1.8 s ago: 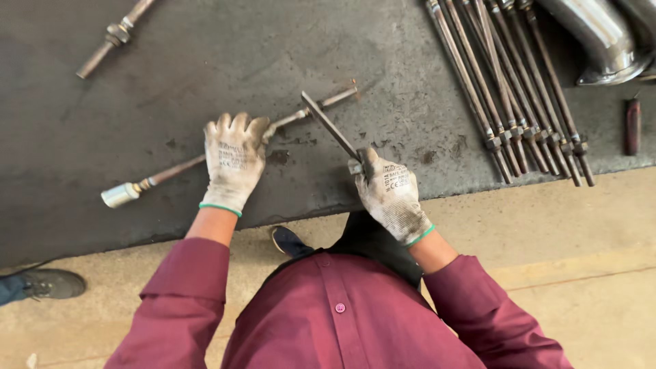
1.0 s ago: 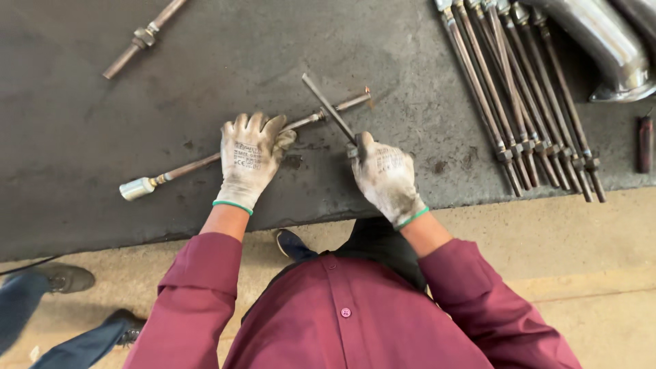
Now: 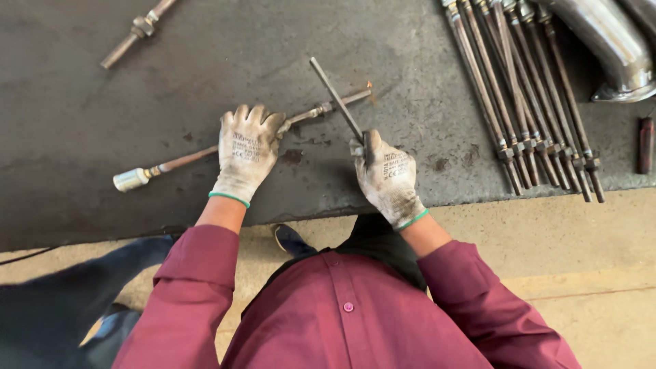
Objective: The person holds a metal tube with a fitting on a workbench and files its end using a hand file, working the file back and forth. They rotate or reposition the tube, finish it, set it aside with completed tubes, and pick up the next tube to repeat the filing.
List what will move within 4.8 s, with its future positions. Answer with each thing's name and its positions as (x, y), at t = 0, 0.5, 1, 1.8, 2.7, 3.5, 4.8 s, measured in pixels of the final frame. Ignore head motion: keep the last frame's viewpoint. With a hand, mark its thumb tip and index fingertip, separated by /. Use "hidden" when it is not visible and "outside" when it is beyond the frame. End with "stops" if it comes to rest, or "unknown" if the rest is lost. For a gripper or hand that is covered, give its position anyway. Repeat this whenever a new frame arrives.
flat metal hand file: (340, 106) (332, 107) (333, 116) (333, 140) (419, 129) (416, 130) (476, 127)
metal tube with fittings: (246, 138) (244, 136) (243, 134) (236, 145) (245, 92) (246, 24) (184, 1)
metal tube with fittings: (481, 92) (481, 92) (481, 92) (481, 92) (481, 92) (481, 92) (278, 139)
left hand: (275, 138)/(282, 116) (274, 139)/(281, 117) (277, 134)/(282, 111) (275, 150)/(276, 127) (286, 108)/(303, 89) (218, 71)/(231, 49) (288, 152)/(308, 127)
right hand: (357, 147)/(359, 140) (350, 149)/(362, 146) (352, 148)/(363, 144) (362, 171)/(361, 172) (426, 158)/(431, 165) (421, 158)/(429, 167) (467, 155)/(456, 157)

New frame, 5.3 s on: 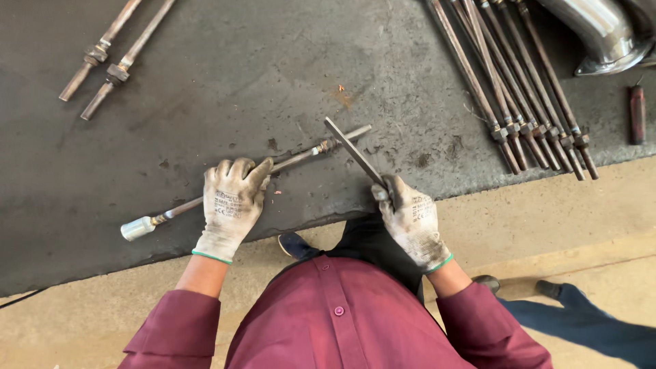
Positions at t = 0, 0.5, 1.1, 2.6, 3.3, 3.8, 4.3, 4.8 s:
flat metal hand file: (358, 157) (338, 147) (339, 144) (347, 141) (338, 133) (337, 141) (335, 134) (356, 131)
left hand: (263, 184)/(270, 162) (262, 184)/(271, 161) (264, 180)/(270, 159) (262, 181)/(271, 158) (263, 181)/(273, 158) (263, 178)/(272, 157) (263, 184)/(273, 159) (264, 171)/(271, 150)
right hand: (385, 194)/(383, 182) (363, 187)/(368, 177) (361, 183)/(371, 168) (366, 191)/(372, 185) (365, 178)/(364, 172) (359, 181)/(370, 175) (359, 182)/(364, 159) (373, 179)/(382, 178)

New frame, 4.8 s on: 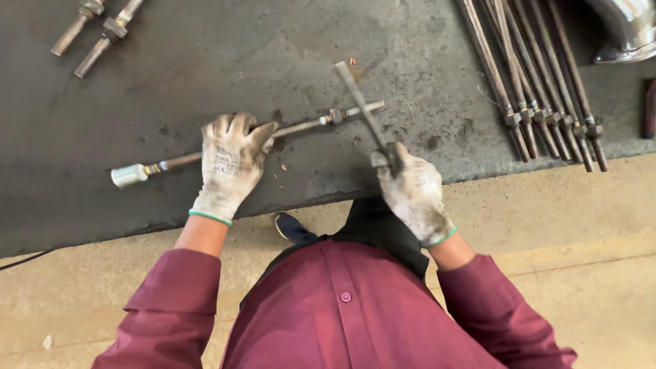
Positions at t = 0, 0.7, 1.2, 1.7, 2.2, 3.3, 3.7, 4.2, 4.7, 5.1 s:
flat metal hand file: (364, 111) (344, 110) (338, 107) (338, 110) (371, 107) (354, 111) (343, 102) (339, 110) (454, 101) (440, 110)
metal tube with fittings: (250, 141) (246, 134) (246, 134) (248, 132) (242, 120) (236, 134) (241, 132) (243, 130) (221, 110) (163, 13)
left hand: (266, 148)/(274, 126) (268, 143)/(278, 121) (268, 141)/(278, 120) (268, 140)/(279, 119) (273, 122)/(275, 102) (268, 131)/(270, 114) (267, 133)/(273, 111) (268, 132)/(273, 110) (249, 108)/(257, 84) outside
right hand: (378, 161)/(388, 161) (365, 153)/(376, 146) (358, 148)/(370, 145) (358, 150)/(369, 147) (379, 147)/(386, 148) (378, 166)/(376, 158) (364, 152)/(373, 138) (361, 154)/(372, 146) (440, 134)/(454, 130) (431, 139)/(440, 140)

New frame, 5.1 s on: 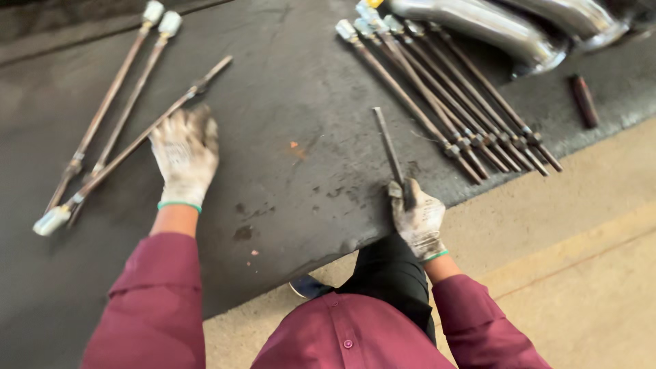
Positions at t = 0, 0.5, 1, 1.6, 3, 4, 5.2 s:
flat metal hand file: (392, 154) (393, 171) (410, 157) (406, 144) (382, 175) (327, 181) (323, 164)
metal tube with fittings: (140, 139) (126, 139) stops
metal tube with fittings: (408, 101) (423, 89) (289, 195) (261, 239) (246, 212) (250, 220) (249, 219)
left hand: (216, 109)/(201, 92) (429, 111)/(430, 109) (297, 196)/(306, 177) (282, 233)/(283, 218) (276, 194)/(271, 183) (276, 209)/(277, 192) (279, 211)/(280, 192)
right hand: (391, 182)/(401, 180) (396, 200)/(394, 200) (401, 187)/(403, 189) (405, 186)/(407, 195) (389, 212)/(388, 215) (356, 218)/(358, 213) (349, 208)/(355, 198)

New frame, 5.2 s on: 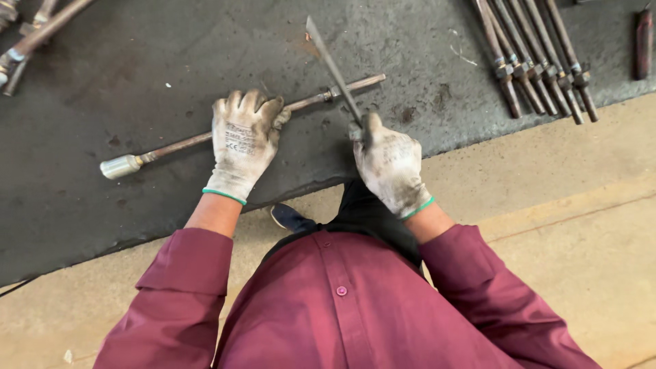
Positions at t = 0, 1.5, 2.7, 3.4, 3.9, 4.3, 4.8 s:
flat metal hand file: (336, 76) (335, 83) (336, 73) (339, 72) (401, 51) (437, 58) (434, 57)
metal tube with fittings: (246, 124) (243, 114) (239, 105) (239, 105) (236, 102) (226, 85) (112, 39)
left hand: (276, 127)/(280, 104) (275, 111)/(279, 94) (278, 100)/(279, 79) (277, 103)/(279, 78) (274, 95)/(266, 56) (255, 82)/(259, 57) outside
right hand: (357, 133)/(366, 124) (356, 126)/(370, 126) (359, 123)/(372, 118) (357, 123)/(370, 123) (397, 103)/(394, 101) (424, 95)/(435, 99) (423, 91)/(432, 95)

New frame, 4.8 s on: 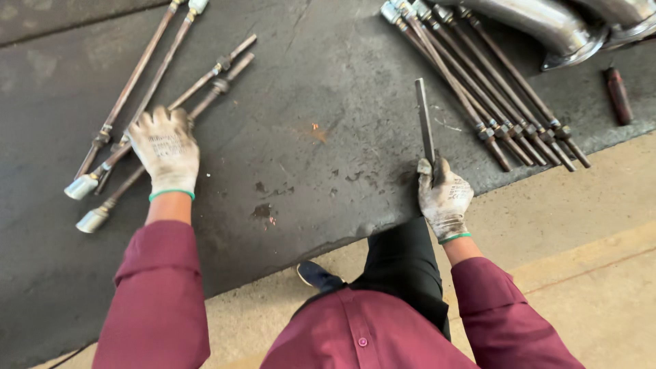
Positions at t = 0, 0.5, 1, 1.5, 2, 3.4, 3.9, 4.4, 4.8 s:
flat metal hand file: (425, 125) (421, 142) (421, 152) (425, 151) (403, 154) (340, 155) (334, 160) (342, 146) (332, 151)
metal tube with fittings: (169, 141) (152, 145) stops
metal tube with yellow tag: (449, 80) (449, 80) (417, 88) (283, 181) (275, 196) (266, 200) (266, 199) (261, 192) (261, 192)
metal tube with fittings: (456, 85) (456, 85) (438, 99) (409, 116) stops
left hand: (188, 109)/(181, 108) (397, 146)/(413, 122) (407, 111)/(415, 99) (283, 190)/(282, 169) (281, 207)/(283, 186) (283, 205)/(285, 182) (283, 201)/(283, 183) (282, 187)/(278, 176) (284, 188)/(278, 175)
right hand: (420, 154)/(430, 155) (418, 169)/(419, 171) (420, 183)/(416, 184) (422, 184)/(417, 187) (415, 193)/(410, 184) (372, 192)/(380, 188) (370, 192)/(375, 180) (374, 185)/(377, 181) (363, 181)/(371, 173)

